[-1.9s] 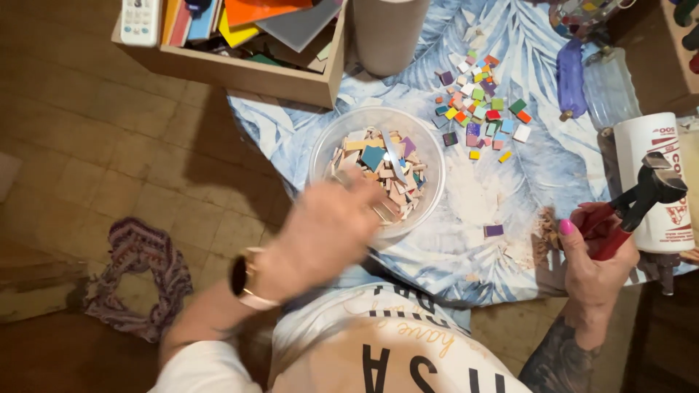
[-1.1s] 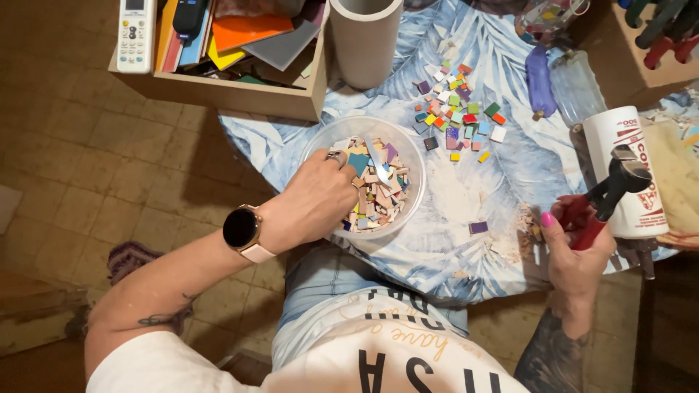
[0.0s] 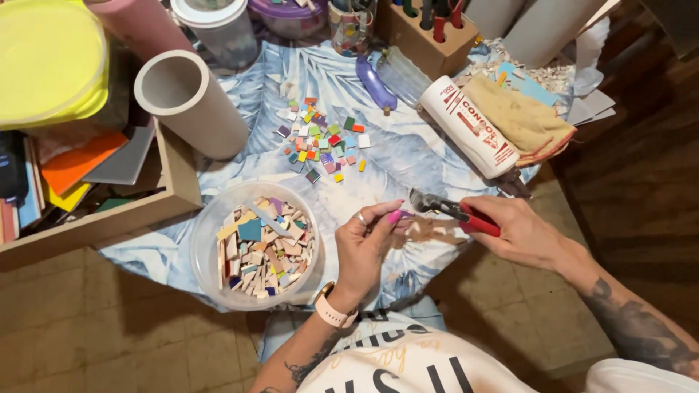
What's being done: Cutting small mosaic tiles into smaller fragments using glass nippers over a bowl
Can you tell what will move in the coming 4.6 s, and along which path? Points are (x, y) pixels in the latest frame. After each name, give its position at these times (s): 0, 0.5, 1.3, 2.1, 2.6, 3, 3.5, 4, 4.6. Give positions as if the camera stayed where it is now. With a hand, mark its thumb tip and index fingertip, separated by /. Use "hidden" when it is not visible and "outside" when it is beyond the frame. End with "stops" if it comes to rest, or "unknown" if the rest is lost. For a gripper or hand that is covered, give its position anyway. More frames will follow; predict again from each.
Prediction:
left hand: (395, 213)/(396, 202) (395, 212)/(398, 202) (393, 213)/(397, 203) (401, 207)/(405, 224) (400, 206)/(404, 226) (399, 207)/(399, 228) stops
right hand: (470, 231)/(456, 206) (466, 236)/(451, 209) (466, 233)/(453, 212) (476, 233)/(468, 220) (476, 224)/(468, 214) (472, 237)/(454, 214) (467, 238)/(450, 210) (468, 240)/(454, 219) (471, 240)/(461, 225)

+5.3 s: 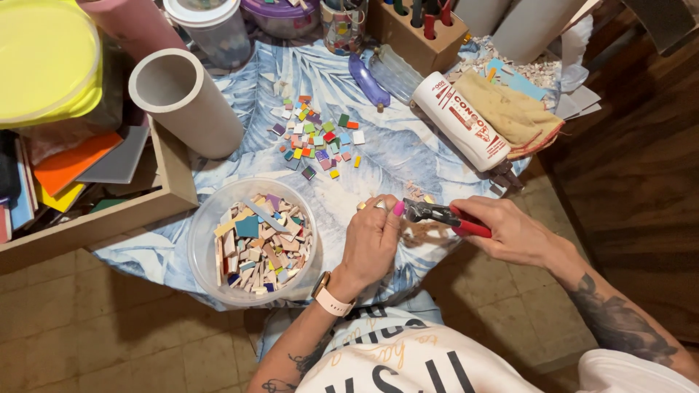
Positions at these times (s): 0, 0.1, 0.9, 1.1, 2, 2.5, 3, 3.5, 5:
red-handled tile nippers: (446, 216) (446, 215) (447, 220) (448, 215) (452, 198) (456, 189) (446, 193) (451, 192) (445, 196)
left hand: (400, 202)/(398, 225) (401, 203)/(399, 226) (401, 208)/(400, 228) (401, 211)/(399, 232) (404, 220)/(406, 240) (398, 214)/(410, 229) (397, 219)/(389, 250) (399, 230)/(399, 258) (370, 200)/(382, 236)
right hand: (462, 236)/(446, 210) (463, 236)/(447, 211) (468, 239)/(453, 221) (463, 237)/(450, 214) (414, 227)/(418, 205) (413, 224)/(421, 196) (411, 227)/(418, 193) (418, 231)/(420, 196) (473, 219)/(452, 190)

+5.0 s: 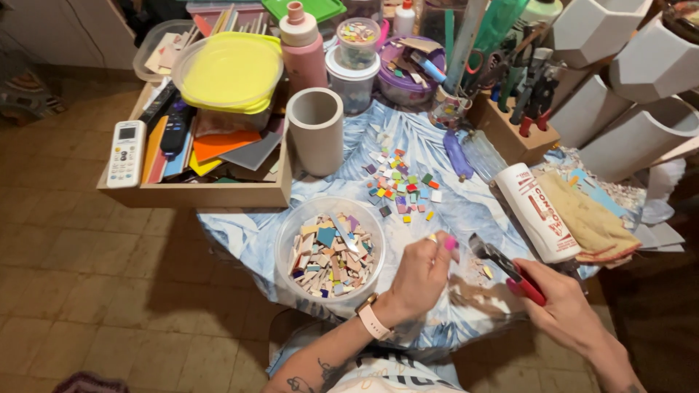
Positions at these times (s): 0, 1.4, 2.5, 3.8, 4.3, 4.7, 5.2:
red-handled tile nippers: (506, 267) (504, 274) (504, 277) (530, 268) (533, 270) (524, 268) (516, 265)
left hand: (450, 239)/(448, 274) (464, 252)/(448, 276) (465, 252)/(460, 269) (464, 254)/(460, 291) (457, 252)/(476, 286) (462, 258)/(465, 301) (470, 266)/(472, 287)
right hand: (529, 298)/(514, 264) (530, 302)/(514, 267) (529, 304)/(510, 273) (486, 277)/(495, 265) (476, 278)/(498, 261) (476, 271)/(498, 264) (476, 275)/(493, 264)

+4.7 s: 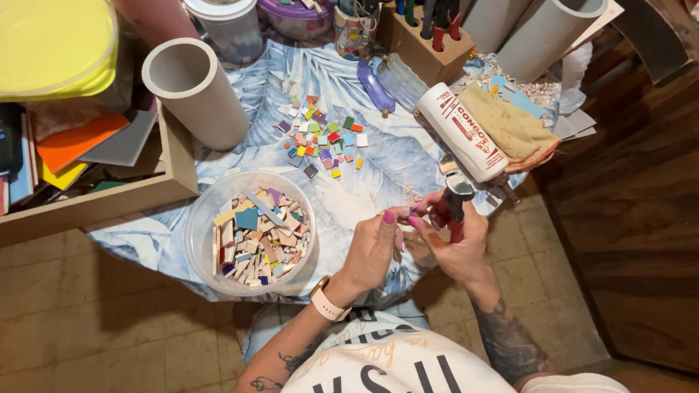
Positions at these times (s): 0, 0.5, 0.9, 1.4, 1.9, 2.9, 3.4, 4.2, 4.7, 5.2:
red-handled tile nippers: (457, 200) (449, 199) (446, 201) (443, 205) (448, 218) (446, 224) stops
left hand: (391, 210)/(406, 250) (403, 212)/(411, 232) (403, 213)/(408, 229) (409, 212)/(409, 235) (402, 206)/(396, 229) stops
right hand: (411, 216)/(431, 202) (412, 219)/(425, 205) (413, 223)/(424, 207) (417, 227)/(427, 208) (470, 238)/(454, 213) (460, 243)/(450, 223) stops

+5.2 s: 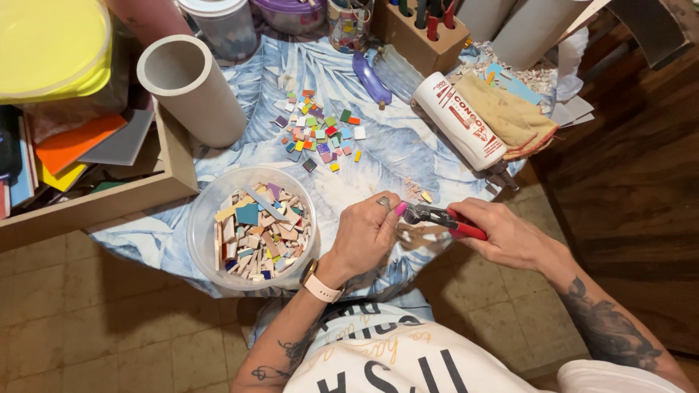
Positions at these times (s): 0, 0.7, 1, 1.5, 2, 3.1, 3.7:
red-handled tile nippers: (443, 219) (443, 220) (442, 220) (442, 221) (443, 224) (422, 169) (443, 171)
left hand: (402, 203)/(394, 224) (400, 205)/(394, 224) (401, 204)/(393, 224) (401, 207)/(394, 226) (401, 210)/(394, 228) (331, 264)/(337, 284) (350, 303)/(355, 299)
right hand: (457, 236)/(444, 214) (455, 238)/(446, 218) (453, 237)/(443, 216) (454, 238)/(445, 219) (461, 241)/(453, 229) (397, 215)/(388, 229) (415, 210)/(413, 228)

